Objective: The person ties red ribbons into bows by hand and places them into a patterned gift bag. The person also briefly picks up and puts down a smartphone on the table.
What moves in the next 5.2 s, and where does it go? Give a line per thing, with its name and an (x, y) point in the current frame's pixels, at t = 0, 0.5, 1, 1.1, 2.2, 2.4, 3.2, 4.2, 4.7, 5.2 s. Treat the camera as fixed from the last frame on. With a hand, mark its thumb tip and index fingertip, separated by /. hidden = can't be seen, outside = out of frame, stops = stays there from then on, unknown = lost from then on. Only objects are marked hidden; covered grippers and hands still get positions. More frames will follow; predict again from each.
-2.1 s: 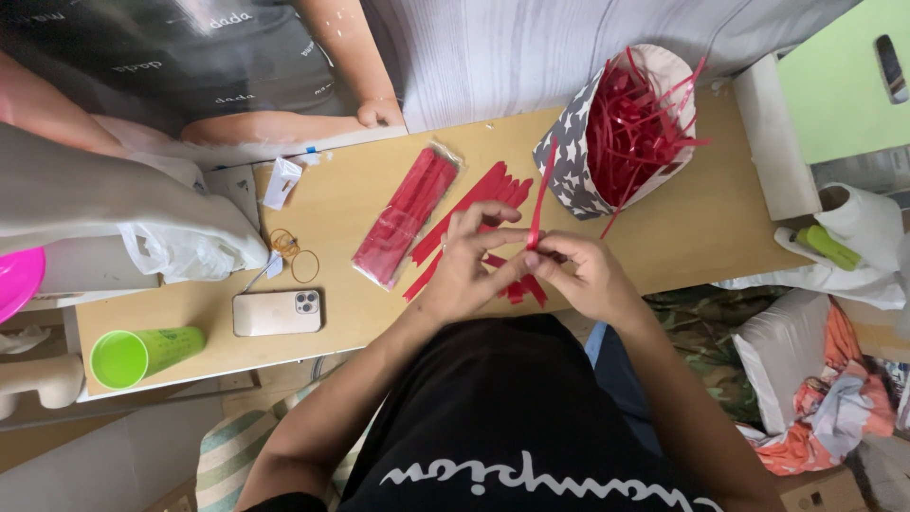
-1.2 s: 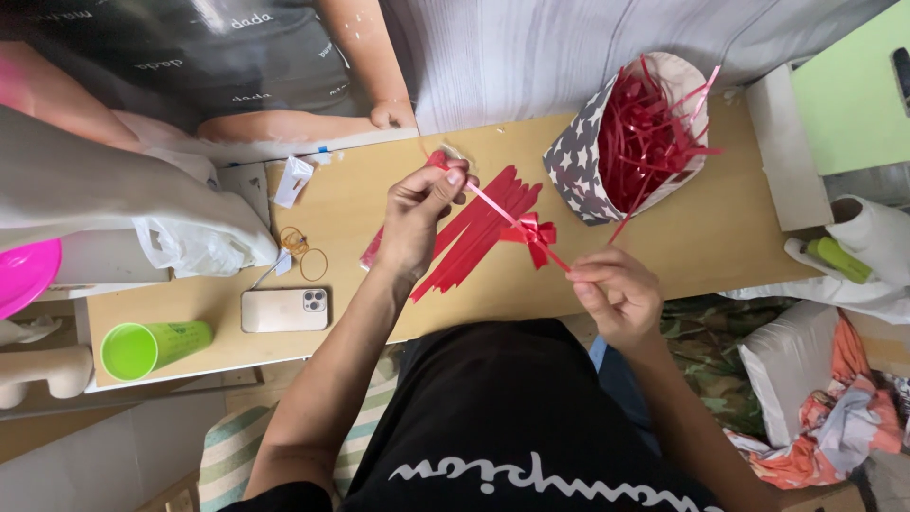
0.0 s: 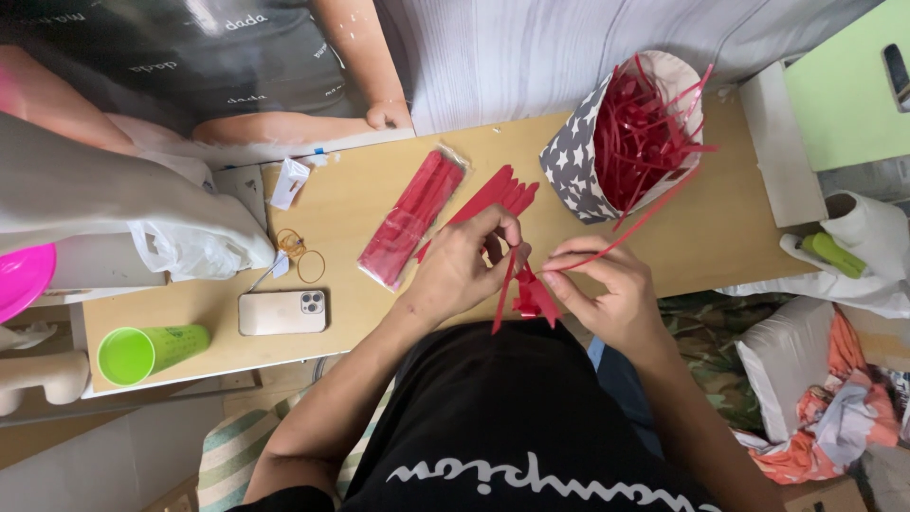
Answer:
red ribbon pull bow: (530, 292) (545, 267) (527, 286) (530, 281) (529, 277) (550, 281) (552, 288) (548, 293) (541, 279) (529, 275)
left hand: (524, 256)/(518, 242) (515, 256)/(526, 250) (505, 269)/(485, 268) (514, 275)/(491, 280) (536, 261)/(535, 261) (527, 258)/(525, 253) (546, 270)/(551, 263) (549, 275)/(554, 268) (546, 272)/(546, 269) (531, 260)/(527, 261)
right hand: (547, 272)/(546, 267) (572, 282)/(569, 277) (559, 308)/(555, 308) (540, 314)/(534, 310) (528, 283)/(525, 275) (533, 276)/(532, 270) (546, 268)/(548, 259) (553, 260)/(559, 238) (564, 254)/(589, 245) (616, 249)/(585, 239)

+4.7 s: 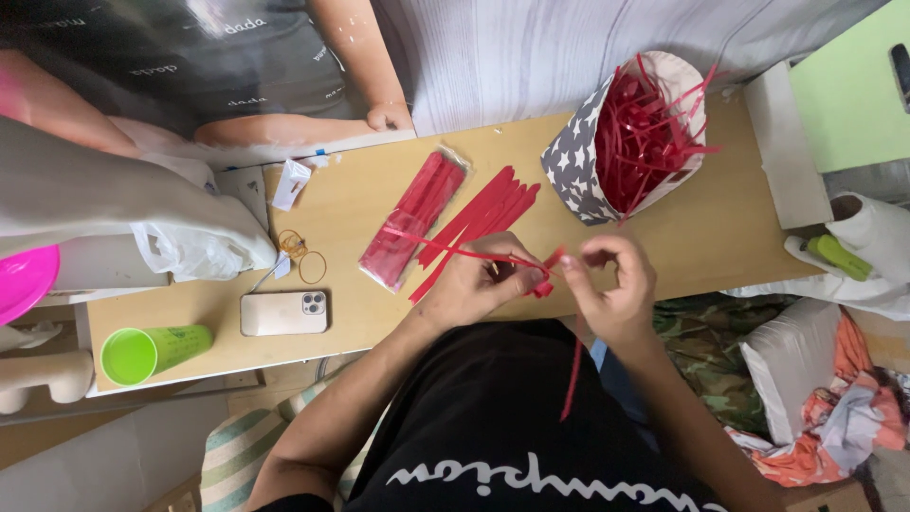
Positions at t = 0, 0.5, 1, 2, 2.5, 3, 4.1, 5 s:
red ribbon pull bow: (542, 282) (529, 278) (526, 282) (539, 271) (535, 286) (534, 272) (520, 236) (541, 239)
left hand: (546, 276)/(546, 272) (531, 263)/(528, 263) (533, 261)/(532, 261) (539, 262)/(538, 263) (533, 261)/(536, 261) (530, 255)/(526, 260) (494, 222)/(495, 227) (486, 195)/(487, 204)
right hand: (565, 257)/(591, 248) (617, 252)/(586, 242) (539, 268)/(544, 242) (544, 260)/(542, 257) (538, 270)/(540, 266) (554, 254)/(551, 249) (586, 263)/(584, 283) (667, 270)/(672, 288)

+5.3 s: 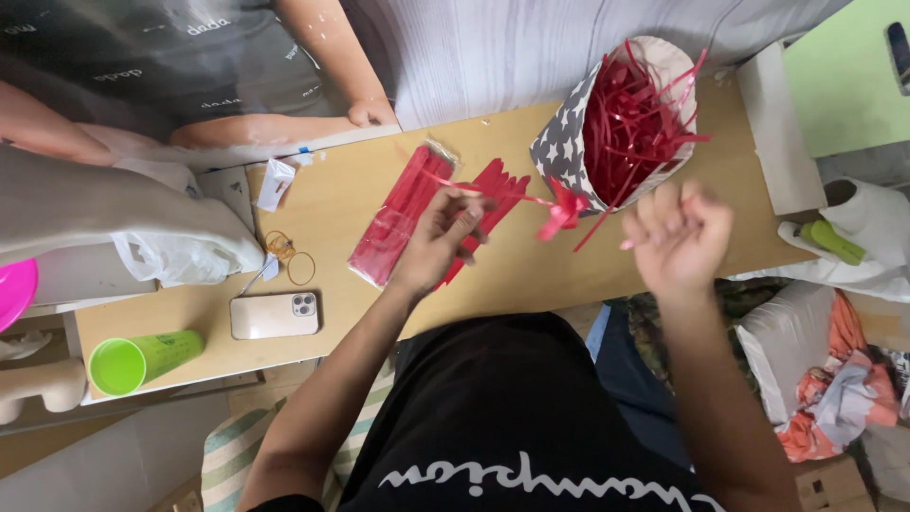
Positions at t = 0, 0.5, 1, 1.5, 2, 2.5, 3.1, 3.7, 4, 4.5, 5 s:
red ribbon pull bow: (563, 210) (664, 135) hidden hidden hidden hidden hidden hidden hidden hidden hidden
red ribbon pull bow: hidden hidden hidden hidden (438, 218) (452, 206) (536, 262) (529, 244) (524, 243) (495, 259) (500, 237)
left hand: (479, 207)/(476, 199) (446, 266)/(438, 247) (437, 264)/(433, 246) (439, 258)/(436, 251) (436, 242)/(430, 240) (469, 230)/(468, 230) (510, 266)/(505, 250) (515, 263)/(519, 255) (520, 256)/(517, 245) (493, 237)/(494, 233) (485, 225)/(483, 228)
right hand: (695, 204)/(694, 224) (635, 130)/(663, 123) (605, 226)/(630, 224) (506, 298)/(511, 289) (500, 290)/(497, 290) (490, 267)/(494, 254) (520, 271)/(518, 259) (520, 254)/(525, 241) (517, 254)/(519, 249) (515, 256)/(518, 249) (523, 257)/(522, 248)

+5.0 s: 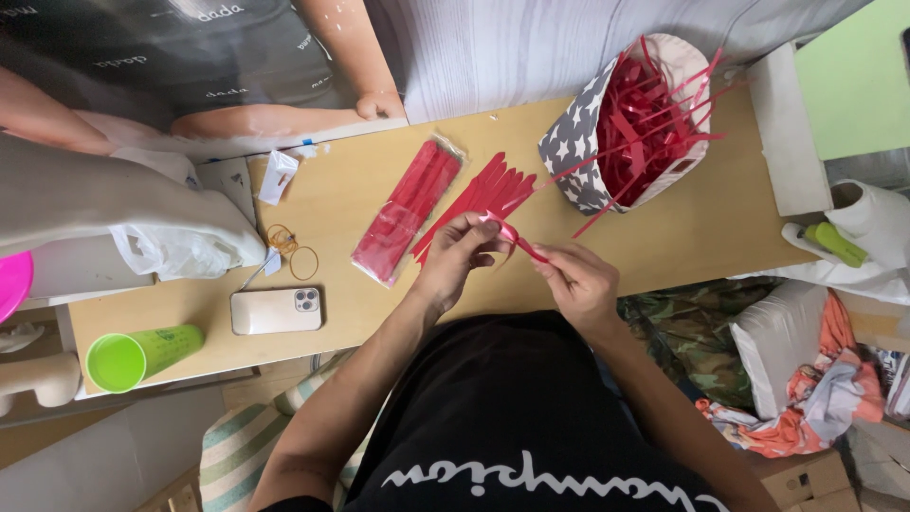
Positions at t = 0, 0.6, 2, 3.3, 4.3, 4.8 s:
red ribbon pull bow: (512, 238) (525, 259) (530, 245) (525, 258) (530, 249) (530, 244)
left hand: (496, 225)/(493, 228) (517, 248)/(523, 240) (539, 252)/(543, 242) (533, 245)/(542, 248) (533, 241)/(531, 231) (534, 240)/(533, 228)
right hand: (534, 258)/(534, 250) (551, 252)/(546, 247) (524, 257)/(527, 269) (524, 259)/(525, 265) (526, 254)/(529, 260) (524, 255)/(525, 255)

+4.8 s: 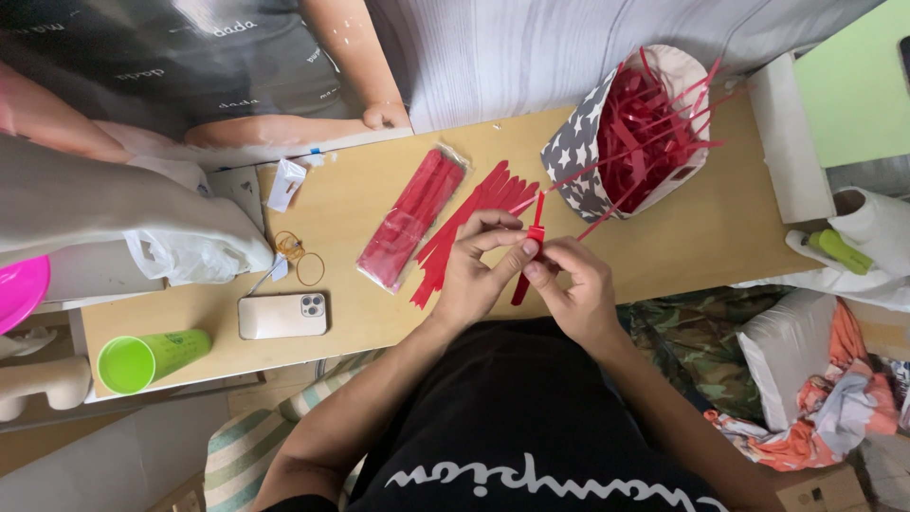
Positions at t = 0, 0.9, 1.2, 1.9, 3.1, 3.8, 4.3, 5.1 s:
red ribbon pull bow: (532, 249) (525, 255) (524, 261) (543, 237) (572, 297) (631, 287) (657, 280) (598, 262)
left hand: (535, 245)/(535, 233) (537, 241)/(537, 243) (535, 238)/(537, 233) (547, 249)/(545, 249) (575, 311)/(565, 308) (644, 299)/(643, 283) (678, 291)/(667, 282) (542, 266)/(544, 262)
right hand: (526, 259)/(527, 259) (538, 247)/(541, 234) (519, 263)/(523, 266) (541, 232)/(548, 237) (573, 272)/(569, 264) (611, 302)/(615, 302) (651, 294)/(655, 290) (643, 269)/(640, 260)

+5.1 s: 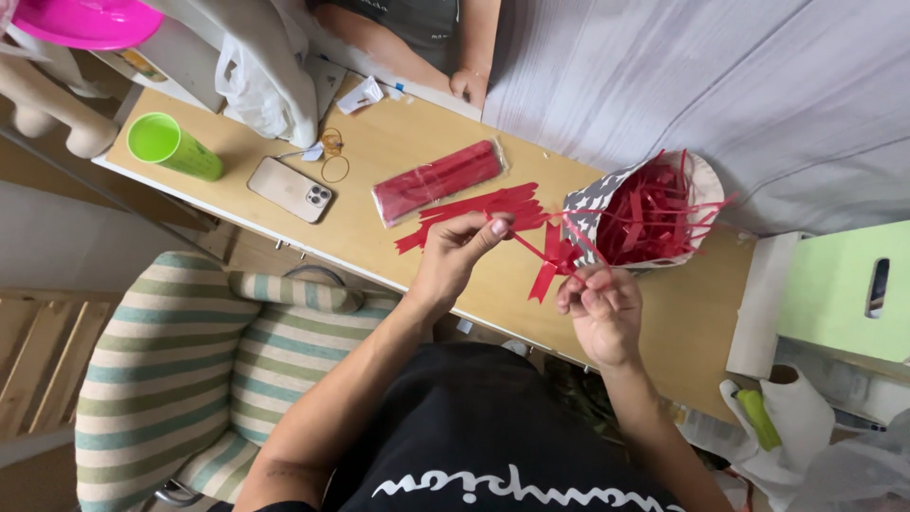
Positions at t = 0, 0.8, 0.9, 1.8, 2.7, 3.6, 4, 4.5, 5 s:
red ribbon pull bow: (556, 259) (532, 245) (531, 246) (545, 302) (535, 292) (525, 292) (521, 301) (533, 282) (528, 297)
left hand: (513, 225)/(516, 227) (457, 181)/(462, 198) (458, 181)/(460, 199) (531, 267)/(519, 256) (543, 298)/(539, 262) (539, 303)/(535, 292) (533, 283)/(530, 278) (528, 283)/(520, 276) (529, 260)/(524, 260)
right hand: (588, 294)/(589, 286) (623, 298)/(626, 294) (625, 300)/(628, 296) (577, 307)/(579, 300) (540, 276)/(544, 273) (525, 296)/(526, 273) (527, 284)/(526, 280) (537, 270)/(526, 258) (529, 272)/(523, 276)

